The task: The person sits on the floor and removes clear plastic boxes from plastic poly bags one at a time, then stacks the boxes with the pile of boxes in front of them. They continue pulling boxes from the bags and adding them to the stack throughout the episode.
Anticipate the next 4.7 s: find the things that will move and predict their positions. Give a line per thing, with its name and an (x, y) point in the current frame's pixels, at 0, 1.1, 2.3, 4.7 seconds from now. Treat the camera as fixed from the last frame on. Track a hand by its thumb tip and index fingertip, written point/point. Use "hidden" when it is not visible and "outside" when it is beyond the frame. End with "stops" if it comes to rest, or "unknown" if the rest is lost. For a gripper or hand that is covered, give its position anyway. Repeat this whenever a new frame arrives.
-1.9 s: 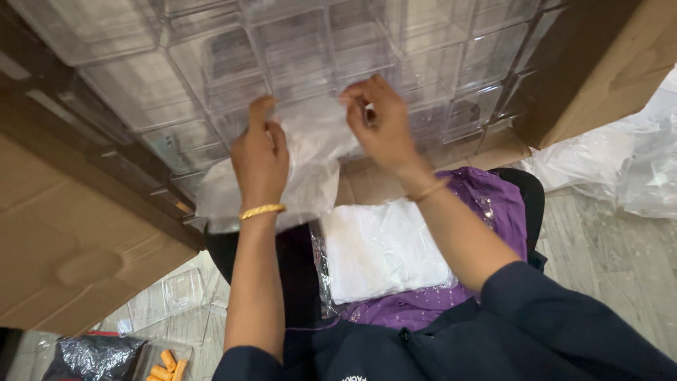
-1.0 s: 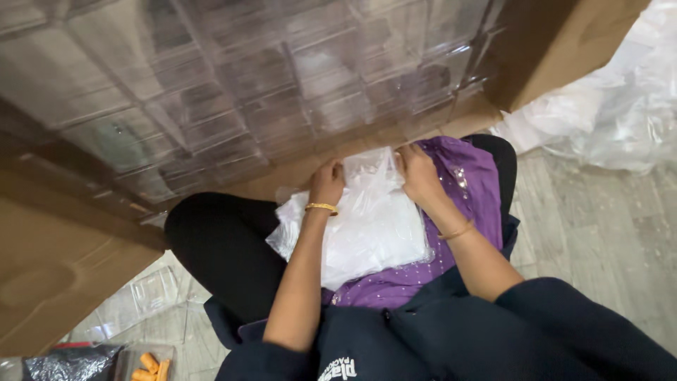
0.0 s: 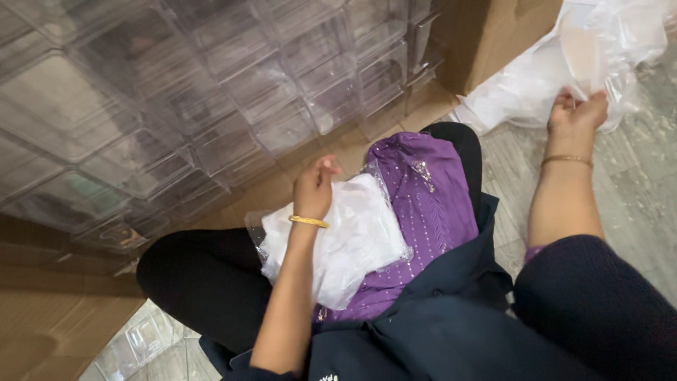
clear plastic box in poly bag: (582, 58) (564, 61) hidden hidden
clear plastic box in poly bag: hidden (328, 211) (287, 177) hidden
bunch of clear poly bags: (333, 233) (271, 245) (229, 273) (128, 106)
left hand: (329, 160)/(334, 156) (286, 159)/(297, 164) (275, 197)/(280, 193) (101, 53)/(97, 41)
right hand: (607, 72)/(594, 59) (339, 163)/(338, 176) (334, 167)/(326, 162) (340, 153)/(325, 136)

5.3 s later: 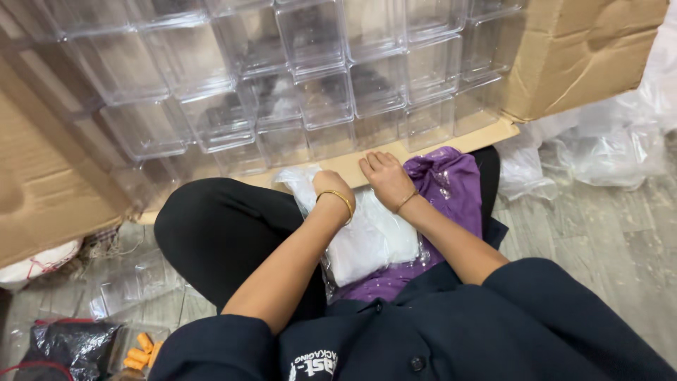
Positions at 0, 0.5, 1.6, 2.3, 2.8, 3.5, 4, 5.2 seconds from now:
bunch of clear poly bags: (301, 188) (311, 181) (311, 171) (292, 203) (346, 192) (350, 178) (337, 188) (331, 171)
clear plastic box in poly bag: hidden hidden hidden hidden hidden hidden (345, 140) (586, 148)
left hand: (340, 196)/(338, 193) (354, 193)/(354, 188) (317, 126)/(311, 123) (297, 134)/(320, 128) (335, 121)/(336, 109) (350, 125)/(354, 134) (360, 154)/(351, 135) (340, 103)/(345, 102)
right hand: (373, 176)/(365, 162) (386, 176)/(376, 162) (372, 184)/(361, 167) (364, 164)/(403, 127) (356, 165)/(357, 148) (385, 133)/(379, 130) (410, 128)/(406, 122) (589, 177)/(583, 159)

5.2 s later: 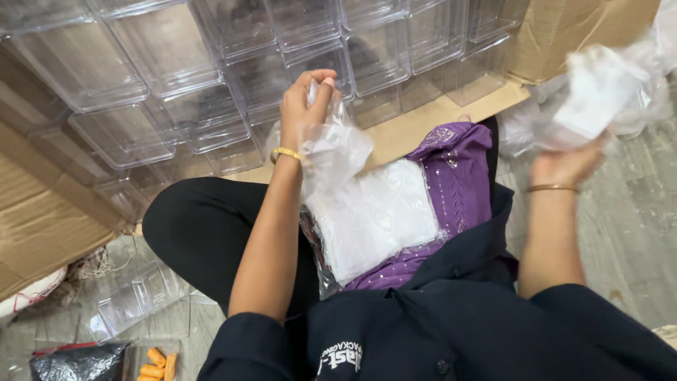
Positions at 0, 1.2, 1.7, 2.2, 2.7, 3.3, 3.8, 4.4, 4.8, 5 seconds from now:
bunch of clear poly bags: (330, 153) (284, 149) (349, 161) (368, 130) (365, 140) (366, 153) (362, 164) (429, 162) (429, 157) (424, 158)
clear plastic box in poly bag: (592, 97) (618, 95) stops
clear plastic box in poly bag: hidden hidden hidden hidden (481, 87) (475, 120) (477, 145) (573, 164) (575, 151) (575, 151)
left hand: (332, 77)/(336, 75) (314, 70)/(326, 76) (369, 87)/(376, 103) (446, 76)/(428, 83) (454, 87)/(438, 94) (442, 104)/(441, 100) (438, 115)/(432, 114) (434, 100)/(441, 100) (438, 105)/(449, 99) (426, 107)/(432, 104)
right hand: (597, 128)/(588, 109) (386, 96)/(377, 87) (412, 95)/(405, 91) (536, 67)/(509, 47) (529, 65)/(525, 64) (517, 113)/(513, 98) (506, 125)/(476, 121) (610, 168)/(599, 160) (489, 124)/(493, 104) (453, 116)/(448, 109)

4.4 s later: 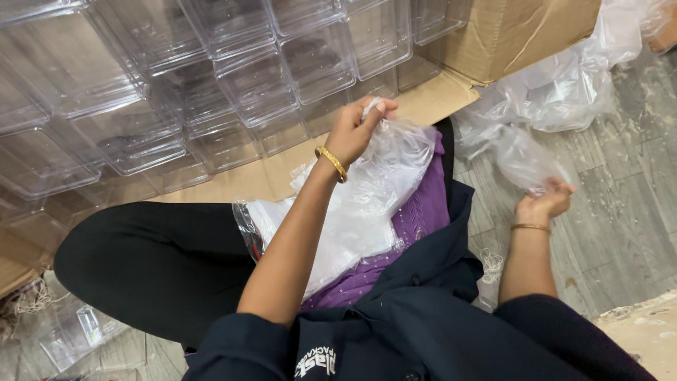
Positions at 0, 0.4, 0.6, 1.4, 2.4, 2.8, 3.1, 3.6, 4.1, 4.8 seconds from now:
bunch of clear poly bags: (386, 169) (384, 165) (381, 165) (222, 137) (303, 168) (332, 179) (336, 178) (293, 178) (206, 118) (232, 136)
clear plastic box in poly bag: hidden hidden hidden (231, 101) (365, 199) (529, 141) (527, 153) stops
clear plastic box in poly bag: hidden hidden hidden hidden hidden hidden hidden (341, 168) (309, 86) (298, 92)
left hand: (386, 105)/(395, 105) (389, 112)/(401, 105) (379, 113)/(386, 109) (212, 70)/(205, 72) (370, 107)/(358, 112) (345, 120)/(352, 109) (353, 118)/(360, 111) (324, 113)/(335, 130) (281, 58)/(267, 60) (293, 93)/(289, 77)
right hand: (563, 163)/(553, 156) (443, 128)/(447, 107) (405, 122)/(401, 114) (295, 73)/(273, 45) (423, 150)/(388, 154) (584, 158)/(563, 141) (473, 135)/(502, 113) (382, 137)/(376, 146) (356, 52)/(348, 25) (352, 80)/(345, 32)

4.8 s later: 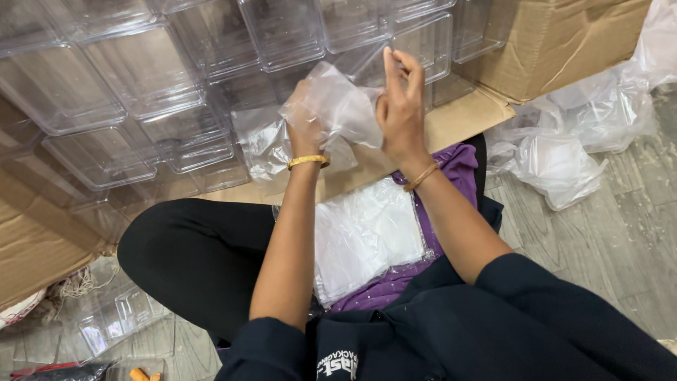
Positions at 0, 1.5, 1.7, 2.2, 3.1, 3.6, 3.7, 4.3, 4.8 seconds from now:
bunch of clear poly bags: (270, 143) (346, 156) (361, 161) (343, 159) hidden hidden hidden hidden hidden
clear plastic box in poly bag: (344, 104) (524, 162) (564, 153) (576, 141) stops
clear plastic box in poly bag: hidden hidden hidden hidden (434, 125) (416, 75) (414, 72) (438, 135) (411, 212)
left hand: (330, 104)/(327, 89) (423, 132)/(425, 133) (403, 118)/(417, 119) (398, 115)/(410, 106) (400, 104)/(388, 119) (384, 54)/(384, 65) (384, 50)/(381, 56) (405, 129)/(406, 128) (417, 149)/(413, 152)
right hand: (389, 94)/(387, 49) (558, 160)/(536, 140) (595, 161)/(581, 150) (410, 162)/(410, 153) (521, 96)/(506, 106) (464, 46)/(457, 27) (462, 40)/(460, 9) (467, 127)/(461, 122) (429, 184)/(410, 191)

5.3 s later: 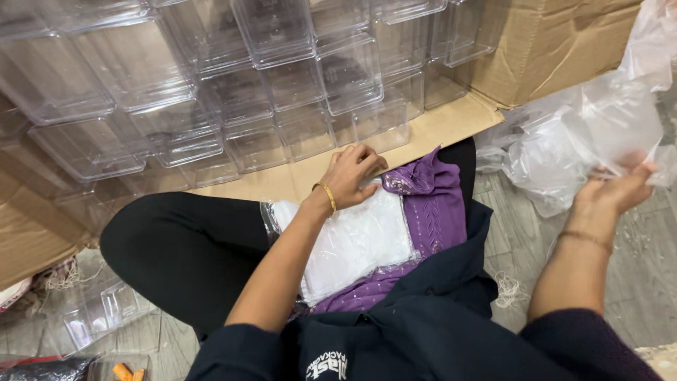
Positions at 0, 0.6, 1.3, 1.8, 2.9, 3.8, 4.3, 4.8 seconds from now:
clear plastic box in poly bag: (616, 127) (570, 119) (570, 119) (570, 119) (570, 119) (570, 119) (570, 119) hidden
clear plastic box: (381, 125) (381, 125) (381, 125) (381, 125) (311, 184) (304, 195) (306, 197) (310, 154)
left hand: (376, 188)/(383, 167) (366, 176)/(391, 161) (366, 169)/(393, 156) (364, 184)/(378, 162) (271, 156)/(303, 140) (287, 160)/(325, 164) (293, 165)/(329, 173) (9, 128)/outside
right hand: (658, 156)/(641, 148) (481, 104)/(532, 80) (481, 107)/(532, 73) (376, 132)/(432, 88) (327, 206)/(339, 135) (316, 237)/(307, 150) (313, 238)/(308, 158) (300, 180)/(334, 123)

